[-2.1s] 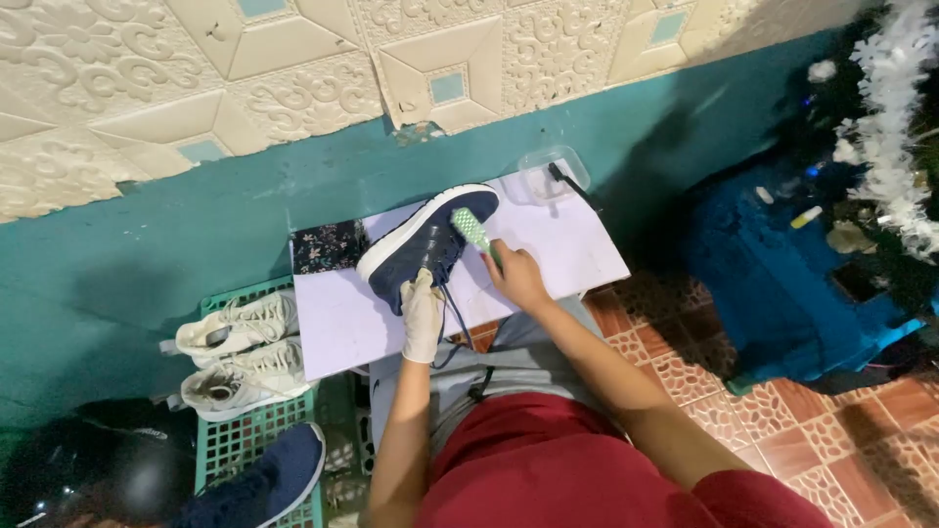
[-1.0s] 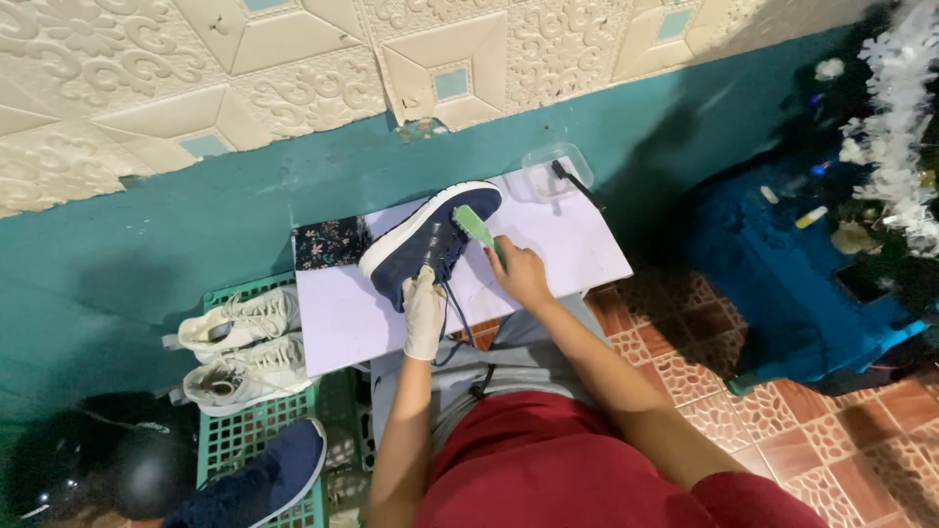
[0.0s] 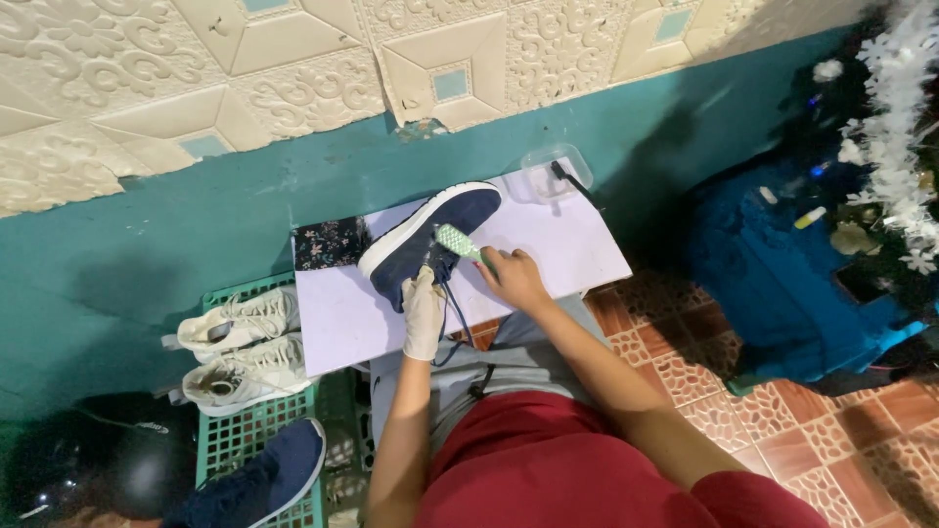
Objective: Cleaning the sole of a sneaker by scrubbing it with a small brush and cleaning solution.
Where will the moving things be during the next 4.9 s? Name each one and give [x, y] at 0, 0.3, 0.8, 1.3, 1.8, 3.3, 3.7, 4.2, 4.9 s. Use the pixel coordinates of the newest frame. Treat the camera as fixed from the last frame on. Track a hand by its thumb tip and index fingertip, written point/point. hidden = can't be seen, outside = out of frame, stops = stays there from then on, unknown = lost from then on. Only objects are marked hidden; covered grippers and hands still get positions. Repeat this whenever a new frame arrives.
left hand: [433, 285]/[430, 268] [433, 285]/[430, 267] [432, 284]/[429, 268] [433, 284]/[429, 265] [434, 286]/[430, 266] [434, 285]/[427, 264] [427, 271]/[423, 268] [426, 263]/[425, 271] [430, 286]/[426, 267]

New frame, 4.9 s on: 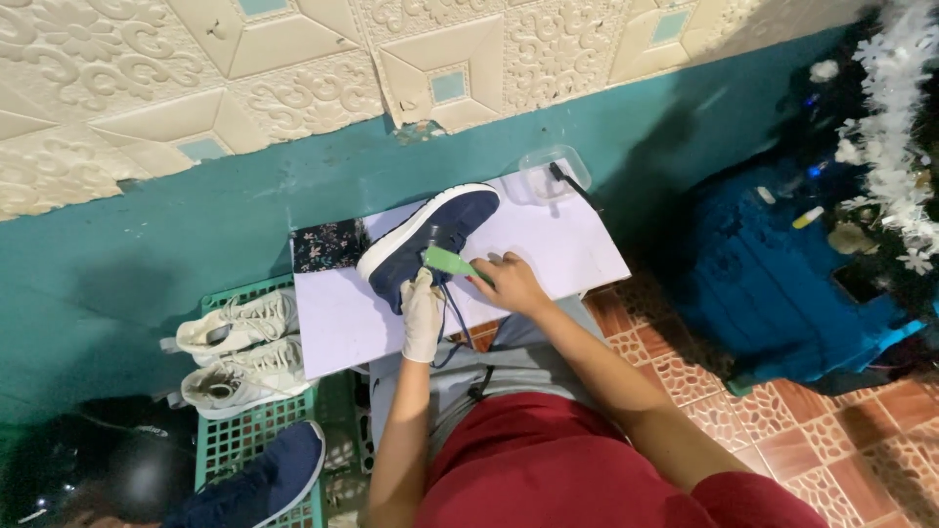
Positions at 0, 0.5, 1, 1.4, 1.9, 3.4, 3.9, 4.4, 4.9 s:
green scrub brush: [455, 264] [468, 242] [456, 261] [453, 269] [468, 240] [464, 244] [453, 268] [471, 237] [455, 268]
left hand: [431, 289]/[427, 270] [433, 289]/[428, 267] [427, 267]/[427, 274] [432, 286]/[426, 268] [434, 287]/[426, 268] [436, 286]/[431, 267] [423, 267]/[422, 269] [435, 285]/[427, 267] [435, 289]/[430, 269]
right hand: [470, 273]/[470, 267] [478, 263]/[483, 254] [471, 274]/[471, 267] [469, 278]/[468, 270] [479, 261]/[482, 253] [478, 264]/[479, 258] [470, 276]/[469, 269] [485, 259]/[487, 253] [473, 276]/[473, 269]

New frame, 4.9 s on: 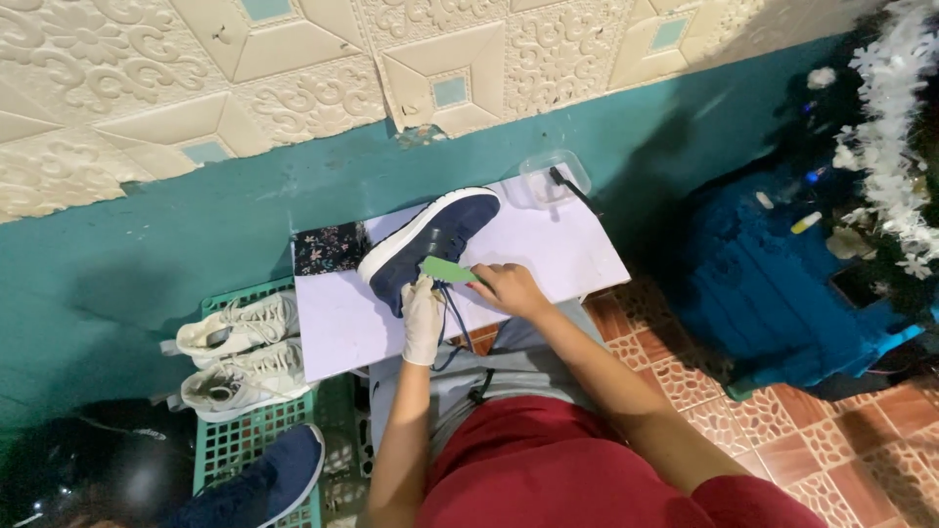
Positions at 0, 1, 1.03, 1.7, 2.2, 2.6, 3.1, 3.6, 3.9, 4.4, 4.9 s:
green scrub brush: [455, 273] [461, 258] [464, 253] [463, 255] [454, 270] [464, 250] [459, 260] [455, 258] [455, 266] [459, 260] [454, 268]
left hand: [435, 293]/[430, 273] [436, 290]/[430, 272] [435, 290]/[430, 271] [435, 289]/[427, 273] [416, 264]/[415, 273] [433, 291]/[426, 269] [433, 292]/[427, 271] [432, 289]/[424, 270] [428, 281]/[422, 273] [433, 290]/[426, 269] [419, 268]/[416, 273]

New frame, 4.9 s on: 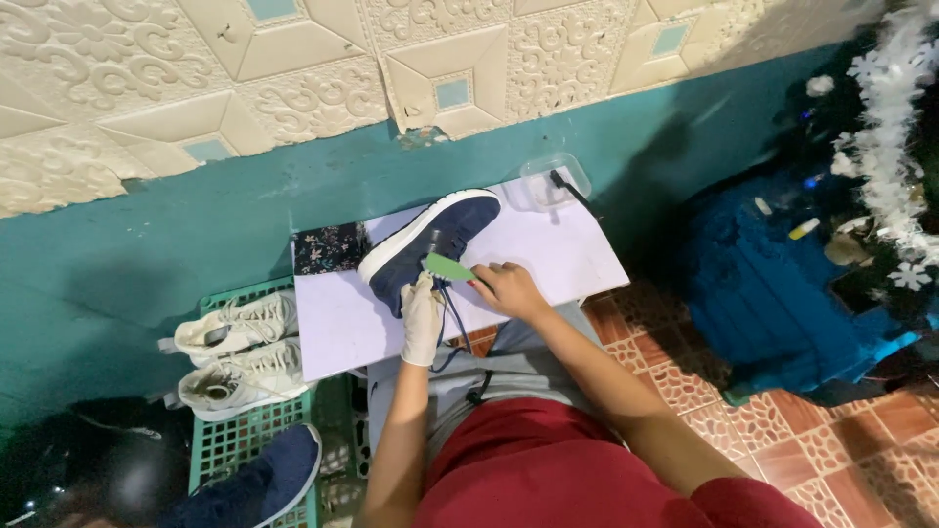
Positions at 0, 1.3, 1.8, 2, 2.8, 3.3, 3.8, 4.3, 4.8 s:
green scrub brush: [456, 271] [451, 276] [467, 250] [457, 270] [465, 254] [458, 269] [468, 252] [457, 268] [471, 247]
left hand: [420, 270]/[417, 275] [435, 291]/[429, 276] stops

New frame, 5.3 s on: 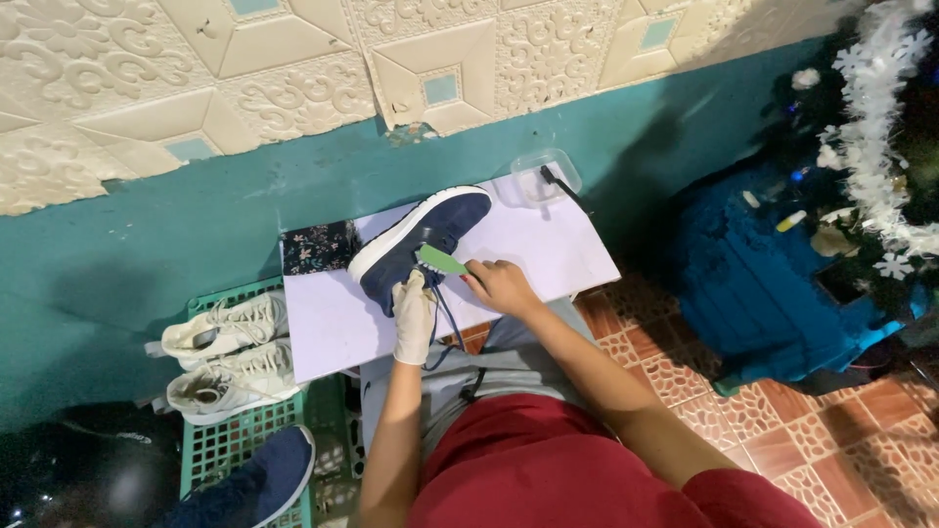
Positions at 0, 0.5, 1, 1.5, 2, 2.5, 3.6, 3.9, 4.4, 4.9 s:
green scrub brush: [448, 264] [460, 246] [447, 262] [458, 247] [451, 259] [455, 251] [458, 244] [456, 249] [461, 244] [456, 250]
left hand: [424, 286]/[415, 271] [408, 265]/[407, 275] [421, 274]/[420, 278] [427, 287]/[419, 269] [418, 275]/[415, 272] [427, 290]/[419, 270] [409, 264]/[410, 275] [422, 278]/[416, 274] [426, 292]/[419, 271] [425, 290]/[420, 271]

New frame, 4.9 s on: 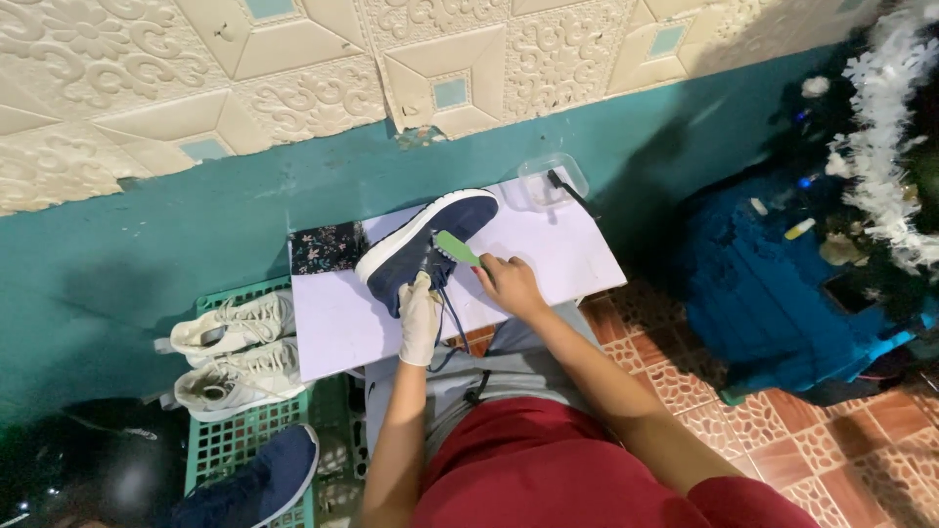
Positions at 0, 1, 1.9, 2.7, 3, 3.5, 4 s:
green scrub brush: [462, 252] [464, 252] [478, 236] [468, 243] [464, 248] [455, 263] [453, 266]
left hand: [430, 291]/[425, 273] [433, 288]/[426, 274] [431, 288]/[426, 272] [432, 290]/[425, 273] [431, 289]/[426, 271] [420, 272]/[419, 278] [422, 274]/[421, 280]

